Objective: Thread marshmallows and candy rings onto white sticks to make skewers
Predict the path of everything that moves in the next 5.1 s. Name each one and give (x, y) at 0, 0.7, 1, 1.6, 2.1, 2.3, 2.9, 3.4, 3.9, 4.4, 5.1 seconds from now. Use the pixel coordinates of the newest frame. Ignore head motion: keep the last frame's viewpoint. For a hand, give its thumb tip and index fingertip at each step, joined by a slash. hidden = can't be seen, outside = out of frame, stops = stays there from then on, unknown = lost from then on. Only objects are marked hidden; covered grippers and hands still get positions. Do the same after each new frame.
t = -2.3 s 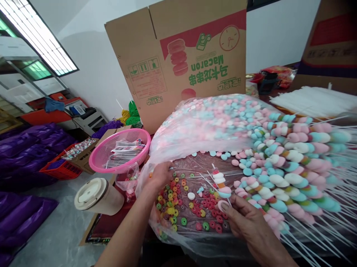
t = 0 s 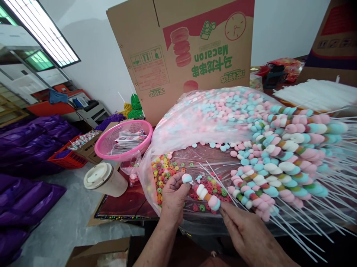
marshmallow skewer on white stick: (208, 197) (206, 196) (214, 193) (210, 178) (208, 179) (206, 181) (211, 200) (209, 200) (203, 199) (200, 200) (197, 193)
blue marshmallow: (187, 179) (187, 180) (185, 179) (207, 193) (205, 192) (205, 194) (191, 186) (192, 188) (190, 185) hidden hidden
left hand: (192, 182)/(186, 175) (191, 182)/(187, 176) (191, 183)/(186, 177) (207, 196)/(203, 191) (212, 200)/(212, 190) (211, 201)/(212, 193) (195, 190)/(192, 183) (194, 194)/(197, 185) (187, 182)/(189, 183) (187, 176)/(193, 183) (191, 174)/(191, 179)
right hand: (222, 214)/(217, 219) (219, 212)/(214, 217) (218, 206)/(219, 215) (208, 193)/(215, 201) (207, 194)/(210, 202) (208, 195)/(213, 207) (227, 214)/(224, 224) (227, 218)/(221, 225) (218, 214)/(216, 226) (212, 216)/(206, 223) (211, 213)/(203, 209)

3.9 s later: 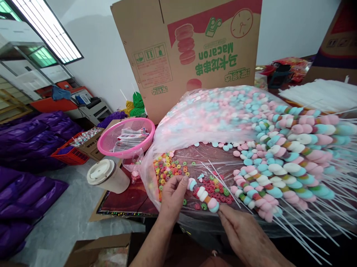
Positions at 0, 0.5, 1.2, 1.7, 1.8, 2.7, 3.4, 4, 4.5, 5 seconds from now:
marshmallow skewer on white stick: (205, 197) (202, 199) (199, 191) (259, 191) hidden hidden hidden hidden hidden hidden
marshmallow skewer on white stick: hidden hidden hidden hidden (216, 173) (215, 166) (173, 164) (194, 166) (199, 185) (197, 193)
pink marshmallow: hidden hidden hidden hidden hidden (185, 164) (162, 173) (185, 177) (188, 179) (188, 188)
left hand: (190, 180)/(191, 182) (190, 175)/(196, 182) (193, 173)/(194, 177) (187, 174)/(186, 172) (187, 175)/(187, 173) (183, 166)/(185, 165) (164, 174)/(161, 169) (190, 179)/(188, 173) (191, 181)/(188, 176) (191, 188)/(190, 185)
right hand: (221, 213)/(218, 224) (214, 215)/(208, 222) (213, 212)/(205, 208) (264, 191)/(256, 187) (236, 181)/(228, 180) (221, 176)/(215, 172) (169, 164)/(172, 164) (189, 172)/(190, 176) (213, 196)/(200, 182) (212, 203)/(202, 195)

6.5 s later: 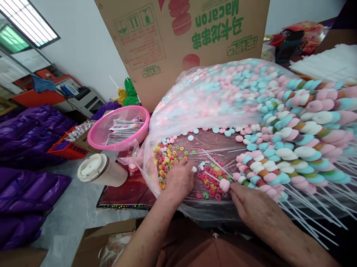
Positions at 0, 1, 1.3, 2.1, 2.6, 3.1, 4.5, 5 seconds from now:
marshmallow skewer on white stick: (222, 183) (221, 184) (212, 181) (216, 182) (211, 180) (209, 181) (213, 169) (208, 171)
blue marshmallow: hidden hidden hidden (190, 137) (190, 137) (190, 137) (189, 135) (196, 157)
left hand: (190, 173)/(195, 170) (189, 163)/(190, 165) (193, 167)/(192, 169) (186, 163)/(187, 165) (190, 168)/(194, 167) (197, 178)/(203, 175) (192, 141)/(190, 134) (195, 158)/(196, 157)
right hand: (235, 192)/(234, 200) (230, 191)/(231, 201) (225, 189)/(221, 195) (230, 191)/(224, 198) (223, 188)/(217, 193) (219, 188)/(214, 191) (226, 181)/(218, 184) (224, 183)/(215, 187)

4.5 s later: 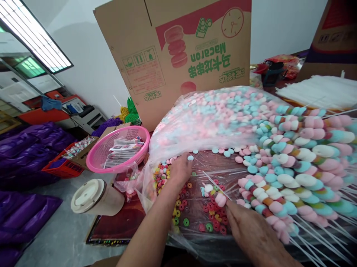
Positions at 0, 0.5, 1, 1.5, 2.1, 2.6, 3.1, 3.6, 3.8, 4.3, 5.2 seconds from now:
marshmallow skewer on white stick: (216, 195) (211, 198) (211, 208) (205, 204) (212, 210) (213, 203) (210, 204) (218, 195) (212, 194) (215, 194) (209, 197)
blue marshmallow: (190, 158) (198, 185) (201, 199) hidden hidden hidden hidden hidden hidden hidden hidden
left hand: (193, 163)/(191, 155) (196, 186)/(197, 183) (201, 203)/(204, 195) (191, 187)/(192, 180) (205, 192)/(212, 198) (191, 189)/(192, 189) (198, 199)/(200, 195) (191, 177)/(194, 174) (189, 179)/(192, 174) (193, 181)/(197, 179) (198, 177)/(206, 184)
right hand: (231, 210)/(223, 213) (229, 214)/(221, 218) (232, 226)/(224, 228) (217, 215)/(213, 226) (219, 218)/(211, 223) (227, 217)/(222, 222) (228, 220)/(221, 222) (231, 209)/(224, 213) (227, 207)/(220, 210) (231, 210)/(222, 212) (221, 210)/(213, 213)

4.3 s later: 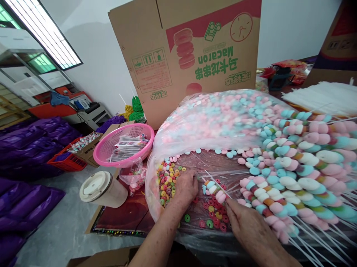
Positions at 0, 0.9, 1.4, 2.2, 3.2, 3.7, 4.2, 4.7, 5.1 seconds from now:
marshmallow skewer on white stick: (216, 192) (211, 194) (214, 188) (220, 197) (227, 183) (234, 183) (235, 185) (234, 194) (229, 218)
pink marshmallow: hidden hidden hidden hidden (224, 201) (227, 204) (228, 205) (213, 198) (201, 193)
left hand: (195, 178)/(199, 177) (201, 173)/(208, 181) (186, 157)/(183, 156) (179, 159)/(180, 158) (192, 163)/(191, 163) (219, 196)/(222, 196) (222, 200)/(227, 199) (220, 200)/(215, 195) (206, 194)/(203, 189)
right hand: (231, 208)/(222, 210) (222, 206)/(214, 209) (220, 200)/(217, 209) (227, 209)/(225, 221) (225, 199)/(227, 207) (228, 203)/(229, 206) (231, 207)/(227, 206) (241, 217)/(239, 229) (248, 240)/(237, 241)

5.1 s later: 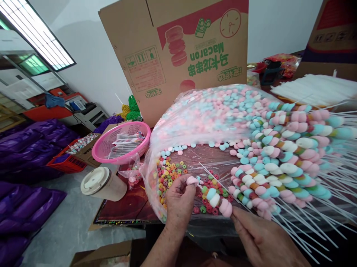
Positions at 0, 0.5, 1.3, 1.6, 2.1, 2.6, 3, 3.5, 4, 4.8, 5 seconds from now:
marshmallow skewer on white stick: (218, 202) (214, 198) (206, 198) (201, 194) (206, 192) hidden hidden hidden hidden hidden hidden
thin white stick: hidden hidden hidden hidden hidden (211, 174) (205, 171) (193, 166) (184, 158) (189, 180) (191, 179)
pink marshmallow: (192, 182) (195, 182) (197, 187) hidden hidden hidden hidden hidden hidden hidden hidden
left hand: (196, 181)/(194, 178) (197, 184)/(197, 178) (196, 192)/(201, 183) (191, 173)/(192, 173) (201, 169)/(204, 179) (181, 174)/(180, 173) (177, 156)/(179, 157) (169, 162)/(170, 161) (164, 168)/(167, 168) (183, 176)/(185, 177) (183, 177)/(187, 176)
right hand: (233, 218)/(225, 221) (233, 218)/(224, 222) (223, 214)/(216, 220) (216, 211)/(208, 217) (217, 216)/(207, 210) (238, 187)/(228, 185) (216, 175)/(211, 176) (199, 168)/(199, 171) (179, 157)/(183, 155) (193, 183)/(184, 177) (194, 183)/(185, 176)

